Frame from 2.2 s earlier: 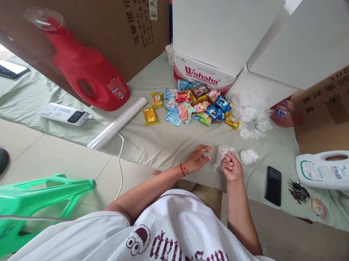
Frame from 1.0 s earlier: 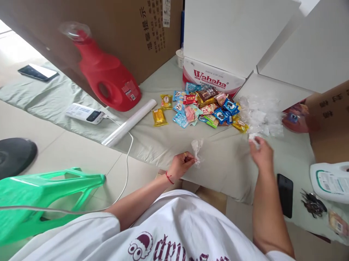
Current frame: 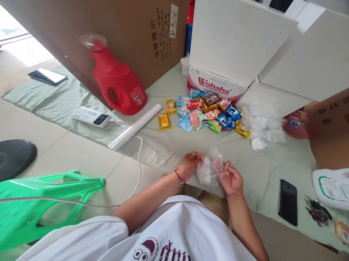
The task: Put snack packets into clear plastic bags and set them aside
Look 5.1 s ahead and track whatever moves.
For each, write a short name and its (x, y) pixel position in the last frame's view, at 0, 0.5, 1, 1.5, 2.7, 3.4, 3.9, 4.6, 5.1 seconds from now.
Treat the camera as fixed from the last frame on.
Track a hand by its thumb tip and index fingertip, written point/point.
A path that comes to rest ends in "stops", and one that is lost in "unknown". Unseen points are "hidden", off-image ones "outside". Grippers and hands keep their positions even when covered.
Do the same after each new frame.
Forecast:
clear plastic wrap sheet: (211, 167) (209, 163) (211, 163) (210, 159) (207, 161) (202, 153) (202, 151) (205, 155) (200, 159)
left hand: (206, 159)/(201, 158) (202, 155)/(201, 159) (191, 148)/(189, 149) (180, 143)/(176, 143) (193, 132)/(191, 135) (180, 147)/(184, 143) (170, 147)/(171, 150) (190, 155)/(181, 148) (176, 169)/(171, 166)
right hand: (228, 166)/(226, 168) (221, 153)/(219, 156) (229, 157)/(228, 159) (237, 156)/(234, 160) (236, 146)/(237, 146) (217, 164)/(221, 157) (224, 157)/(220, 154) (195, 147)/(194, 139) (194, 147)/(195, 140)

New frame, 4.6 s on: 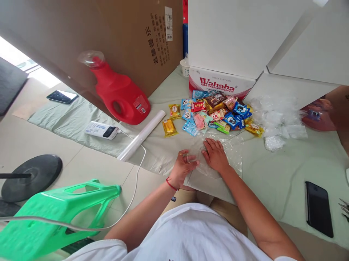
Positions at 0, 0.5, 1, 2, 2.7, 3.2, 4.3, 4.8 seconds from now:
clear plastic wrap sheet: (215, 158) (210, 163) (222, 162) (217, 165) (217, 166) stops
dark blue snack packet: (232, 120) (232, 120) (232, 120) (224, 149) (220, 155) (216, 157) stops
dark blue snack packet: (240, 123) (240, 123) (240, 123) (240, 123) (240, 123) (246, 124) (218, 155) (213, 154)
left hand: (199, 161)/(189, 153) (186, 177)/(181, 174) (205, 148)/(207, 147) (206, 153)/(208, 142) (202, 152)/(205, 142) stops
right hand: (204, 151)/(203, 143) (203, 151)/(203, 143) (208, 149)/(206, 142) (228, 148)/(224, 148) (222, 153)/(223, 145) (247, 127)/(246, 123) (219, 160)/(217, 149) (213, 161)/(212, 150)

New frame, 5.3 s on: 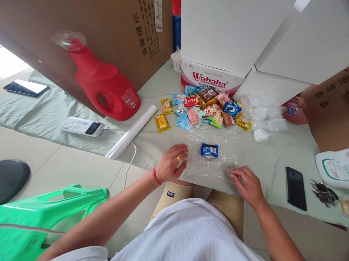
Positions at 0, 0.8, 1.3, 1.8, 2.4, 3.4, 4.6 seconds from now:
clear plastic wrap sheet: (210, 159) (211, 145) (208, 146) (209, 145) (206, 147) (205, 148) (210, 153)
dark blue snack packet: (209, 152) (209, 152) (209, 152) (209, 152) (206, 150) (203, 148) (205, 149)
dark blue snack packet: (209, 149) (209, 149) (209, 149) (209, 149) (206, 150) stops
left hand: (185, 161)/(189, 156) (187, 146)/(185, 149) (174, 130)/(177, 127) (204, 157)/(211, 149) (201, 156)/(213, 153) unknown
right hand: (232, 175)/(230, 173) (235, 152)/(232, 154) (230, 134)/(226, 134) (209, 129)/(208, 128) (213, 154)/(203, 147) (209, 156)/(197, 151) (238, 154)/(233, 155)

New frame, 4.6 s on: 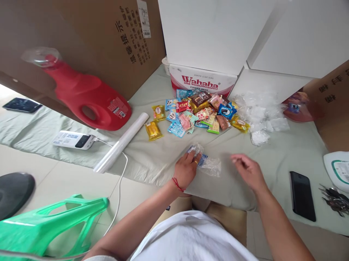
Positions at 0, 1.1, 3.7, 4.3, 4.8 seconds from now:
clear plastic wrap sheet: (204, 161) (196, 153) (302, 110) stops
crumpled white plastic wad: (260, 138) (260, 138) (260, 138) (257, 130) (227, 155)
clear plastic wrap sheet: hidden hidden (273, 124) (266, 126) (250, 160)
dark blue snack packet: (198, 157) (195, 155) (302, 111) stops
dark blue snack packet: (198, 156) (195, 154) (302, 109) stops
left hand: (196, 160)/(201, 155) (192, 156)/(188, 150) (175, 163)/(177, 159) (181, 167)/(184, 166) (226, 154)/(223, 158)
right hand: (234, 161)/(229, 162) (200, 150)/(199, 152) (273, 123)/(276, 128) (263, 132)/(269, 132) (255, 160)/(257, 161)

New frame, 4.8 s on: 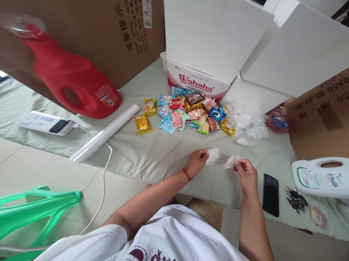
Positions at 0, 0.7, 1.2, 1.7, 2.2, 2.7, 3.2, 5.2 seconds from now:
crumpled white plastic wad: (213, 155) (243, 148) stops
clear plastic wrap sheet: (232, 162) (233, 166) (211, 157) (202, 164) (204, 166) (199, 161) (196, 162) (203, 152)
left hand: (211, 154)/(208, 158) (233, 160)/(228, 165) (202, 145)/(199, 149) (199, 156)/(195, 157) (192, 156)/(191, 162) (192, 163)/(193, 165) (189, 168)/(193, 166) (184, 138)/(182, 141)
right hand: (236, 162)/(237, 163) (237, 167)/(237, 166) (224, 167)/(224, 167) (205, 162)/(204, 161) (217, 166)/(217, 165) (205, 153)/(205, 155) (203, 154)/(202, 157) (220, 175)/(212, 171)

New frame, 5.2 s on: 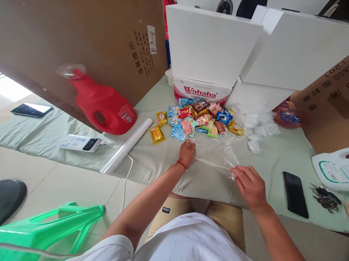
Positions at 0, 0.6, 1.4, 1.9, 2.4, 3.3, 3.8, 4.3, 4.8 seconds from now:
crumpled white plastic wad: (254, 146) (254, 146) (254, 146) (254, 146) (252, 129) (254, 139) stops
clear plastic wrap sheet: (216, 154) (214, 161) (206, 167) (211, 172) stops
dark blue snack packet: (224, 117) (224, 117) (224, 117) (224, 117) (224, 117) (219, 145) (207, 161) (210, 159) (206, 164)
left hand: (195, 143)/(194, 145) (191, 162)/(184, 141) (176, 154)/(174, 148) (199, 159)/(200, 150) (200, 159)/(201, 150) (200, 159)/(201, 150) (199, 157)/(201, 150) (194, 159)/(195, 147) (194, 158)/(195, 147)
right hand: (236, 174)/(228, 170) (228, 166)/(235, 155) (228, 159)/(226, 163) (250, 154)/(258, 146) (249, 132)/(255, 126) (218, 147)/(217, 142) (209, 165)/(207, 154) (210, 164)/(209, 154) (225, 116)/(231, 114)

